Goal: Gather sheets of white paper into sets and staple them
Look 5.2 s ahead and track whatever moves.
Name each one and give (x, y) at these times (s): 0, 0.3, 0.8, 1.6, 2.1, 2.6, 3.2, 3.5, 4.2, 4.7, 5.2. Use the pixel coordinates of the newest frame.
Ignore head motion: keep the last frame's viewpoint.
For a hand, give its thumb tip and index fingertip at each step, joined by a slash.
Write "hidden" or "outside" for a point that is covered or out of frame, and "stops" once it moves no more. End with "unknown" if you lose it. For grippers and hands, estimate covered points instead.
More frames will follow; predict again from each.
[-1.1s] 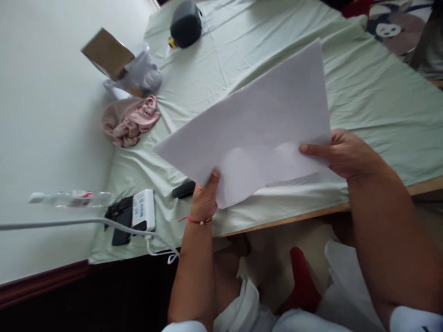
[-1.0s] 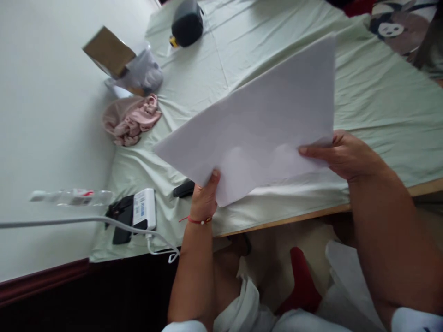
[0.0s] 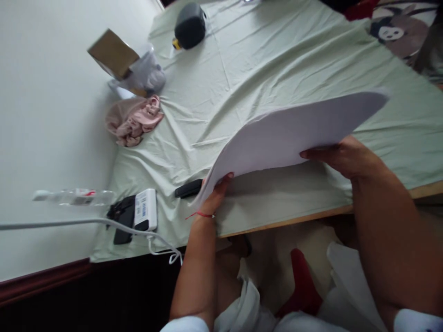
stack of white paper: (284, 138) (264, 133) (262, 128) (263, 140) (260, 142) (252, 148) hidden hidden (250, 142) (265, 125) (263, 136)
right hand: (301, 154)/(303, 137) (301, 147)/(303, 147) (303, 145)/(305, 144) (296, 145)/(297, 146) (287, 147)/(288, 146) (277, 151)/(278, 152) unknown

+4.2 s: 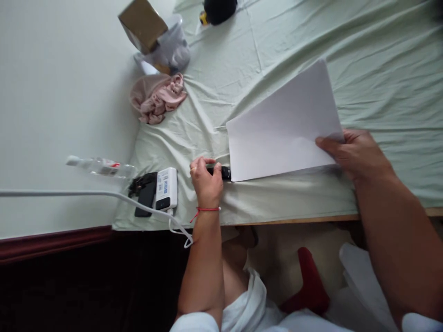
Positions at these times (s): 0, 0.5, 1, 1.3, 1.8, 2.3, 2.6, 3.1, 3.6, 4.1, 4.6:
stack of white paper: (285, 129) (307, 110) (309, 121) (315, 119) (347, 103) (351, 105) (345, 107) (350, 106) (346, 108) (325, 114) (338, 102)
left hand: (217, 164)/(215, 162) (223, 156)/(220, 153) (243, 154)/(238, 170) (262, 158)/(254, 158) (277, 156)/(260, 171) (258, 147)/(256, 167) (264, 153)/(255, 165) (268, 153)/(258, 167) (261, 157)/(254, 166) (260, 151)/(254, 151) (257, 156)/(252, 154)
right hand: (316, 140)/(317, 141) (345, 130)/(356, 126) (360, 122)/(360, 119) (369, 121)/(371, 119) (395, 113)/(401, 113) (399, 116)/(406, 119) (394, 116)/(400, 117) (401, 113)/(408, 117) (398, 115)/(407, 114) (383, 128)/(380, 120) (387, 138)/(390, 122)

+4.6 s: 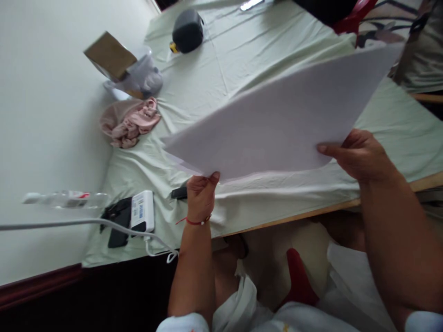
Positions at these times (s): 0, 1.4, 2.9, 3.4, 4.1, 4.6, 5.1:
stack of white paper: (277, 125) (289, 146) (255, 134) (257, 136) (266, 150) (257, 142) (244, 143)
right hand: (317, 148)/(318, 135) (304, 158)/(311, 144) (303, 138)/(303, 143) (301, 136)/(303, 133) (295, 151)/(301, 141) (298, 144)/(302, 145) (295, 140)/(297, 141)

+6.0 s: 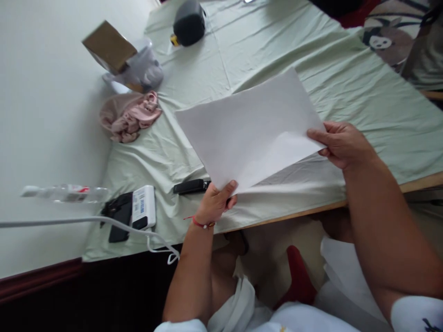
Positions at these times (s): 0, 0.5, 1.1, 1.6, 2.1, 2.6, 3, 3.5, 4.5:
stack of white paper: (252, 131) (263, 131) (265, 125) (255, 135) (249, 141) (244, 142) (243, 141) (243, 145) (268, 142)
left hand: (240, 181)/(232, 195) (235, 182)/(227, 193) (217, 176)/(211, 178) (178, 178)/(181, 174) (190, 180)/(194, 171) (194, 178)/(198, 173) (198, 178)/(203, 175) (199, 178)/(205, 175) (228, 176)/(226, 180)
right hand: (303, 132)/(307, 133) (291, 148)/(299, 148) (296, 143)/(307, 141) (285, 150)/(290, 149) (276, 153)/(280, 154) (271, 155)/(273, 156) (267, 157)/(270, 155) (268, 156)/(270, 155) (309, 150)/(311, 149)

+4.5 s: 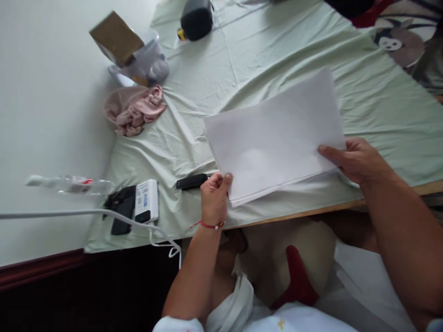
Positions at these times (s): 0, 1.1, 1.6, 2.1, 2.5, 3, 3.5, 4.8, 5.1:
stack of white paper: (276, 140) (289, 128) (283, 133) (278, 132) (291, 142) (283, 148) (289, 137) (282, 142) (263, 135)
left hand: (234, 173)/(230, 177) (232, 166)/(234, 178) (227, 166)/(230, 168) (228, 170)/(221, 166) (233, 170)/(225, 166) (240, 178)/(227, 168) unknown
right hand: (316, 150)/(318, 149) (321, 140)/(325, 139) (317, 145)/(322, 145) (318, 151)/(318, 139) (311, 150)/(319, 132) (308, 152)/(317, 141) (307, 148)/(311, 136) (306, 150)/(313, 150) (311, 131)/(313, 143)

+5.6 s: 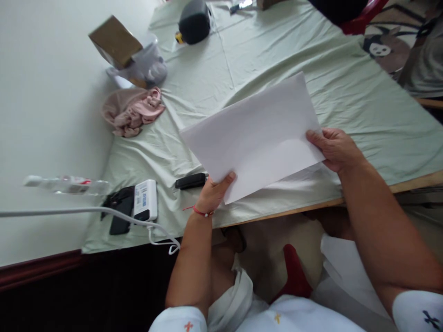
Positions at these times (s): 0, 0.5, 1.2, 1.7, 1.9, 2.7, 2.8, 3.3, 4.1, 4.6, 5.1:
stack of white paper: (256, 138) (262, 123) (266, 127) (257, 132) (253, 137) (247, 139) (247, 139) (248, 138) (274, 135) (280, 137) (281, 132)
left hand: (234, 173)/(231, 168) (232, 168)/(233, 176) (223, 170)/(220, 174) (176, 172)/(178, 169) (184, 171)/(185, 169) (195, 170)/(194, 165) (198, 171)/(195, 164) (196, 173)/(192, 168) (235, 170)/(231, 168) (243, 167)/(235, 176) (240, 166)/(229, 181)
right hand: (302, 134)/(304, 139) (297, 140)/(302, 140) (293, 138)/(307, 142) (280, 142)/(291, 145) (277, 145)/(286, 148) (268, 146)/(276, 151) (269, 147)/(276, 151) (272, 149)/(275, 152) (308, 149)/(312, 147) (316, 137)/(318, 136) (314, 134)/(319, 132)

